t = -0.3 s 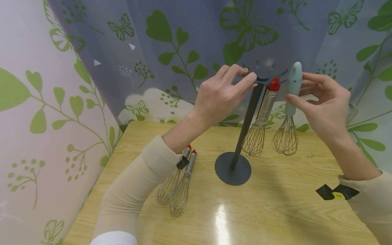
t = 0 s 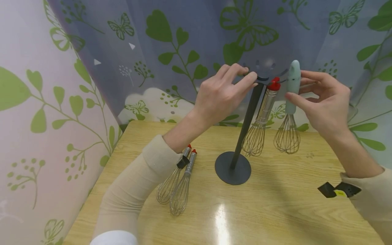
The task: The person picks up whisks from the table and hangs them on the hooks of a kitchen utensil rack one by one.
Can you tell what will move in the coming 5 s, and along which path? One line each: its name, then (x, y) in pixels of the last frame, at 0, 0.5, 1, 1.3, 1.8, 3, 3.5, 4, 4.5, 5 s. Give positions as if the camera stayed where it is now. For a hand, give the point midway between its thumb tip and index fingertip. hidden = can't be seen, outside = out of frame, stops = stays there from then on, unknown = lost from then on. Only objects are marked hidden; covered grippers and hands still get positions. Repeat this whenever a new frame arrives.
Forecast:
whisk with mint-green handle: (290, 110) (289, 111) (289, 110) (291, 110) (292, 111) (280, 115) (275, 114) (273, 112) stops
right hand: (287, 87) (285, 89) (283, 89) (284, 89) (283, 90) (275, 95) (273, 94) stops

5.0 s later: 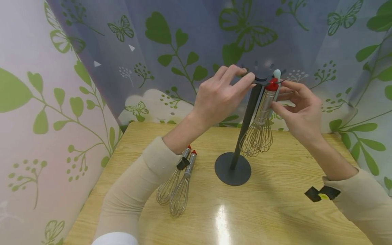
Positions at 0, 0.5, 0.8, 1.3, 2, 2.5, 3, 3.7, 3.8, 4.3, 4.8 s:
right hand: (271, 96) (277, 91) (282, 85) (281, 78) (279, 79) (280, 79) (279, 80) (280, 81) stops

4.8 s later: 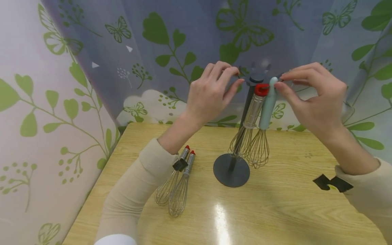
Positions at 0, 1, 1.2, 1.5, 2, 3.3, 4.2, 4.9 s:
left hand: (238, 79) (235, 84) (229, 91) (220, 100) (207, 111) (194, 139) (192, 150) (191, 154)

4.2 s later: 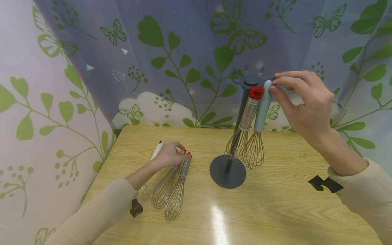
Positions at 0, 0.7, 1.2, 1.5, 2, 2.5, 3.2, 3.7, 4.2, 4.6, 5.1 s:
steel whisk with red tip: (181, 182) (181, 182) (181, 182) (182, 182) (183, 183) (185, 183) (187, 184) (187, 183) (188, 181) (189, 179) (190, 176)
left hand: (188, 151) (188, 156) (188, 158) (188, 158) (190, 160) (192, 163) (194, 166) (193, 165) (194, 162) (195, 160) (197, 156)

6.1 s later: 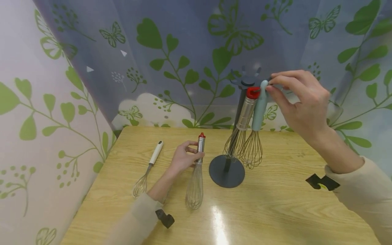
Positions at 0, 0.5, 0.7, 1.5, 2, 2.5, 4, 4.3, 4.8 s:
steel whisk with red tip: (198, 168) (202, 165) (203, 163) (204, 156) (205, 152) (207, 147) (210, 139) (212, 135) (212, 131)
left hand: (202, 147) (205, 144) (206, 142) (207, 136) (208, 134) (210, 131) (217, 122) (219, 118) (220, 113)

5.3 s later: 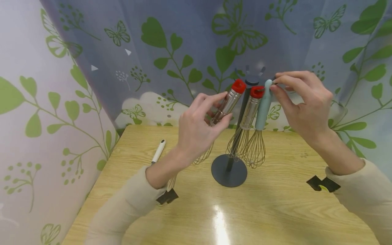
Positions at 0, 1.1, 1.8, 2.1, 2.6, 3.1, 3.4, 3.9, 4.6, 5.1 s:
steel whisk with red tip: (216, 122) (213, 119) (213, 118) (213, 118) (214, 120) (216, 123) (218, 125) (226, 129) (229, 127) (230, 126)
left hand: (227, 106) (227, 106) (227, 106) (226, 106) (228, 108) (230, 109) (231, 111) (233, 112) stops

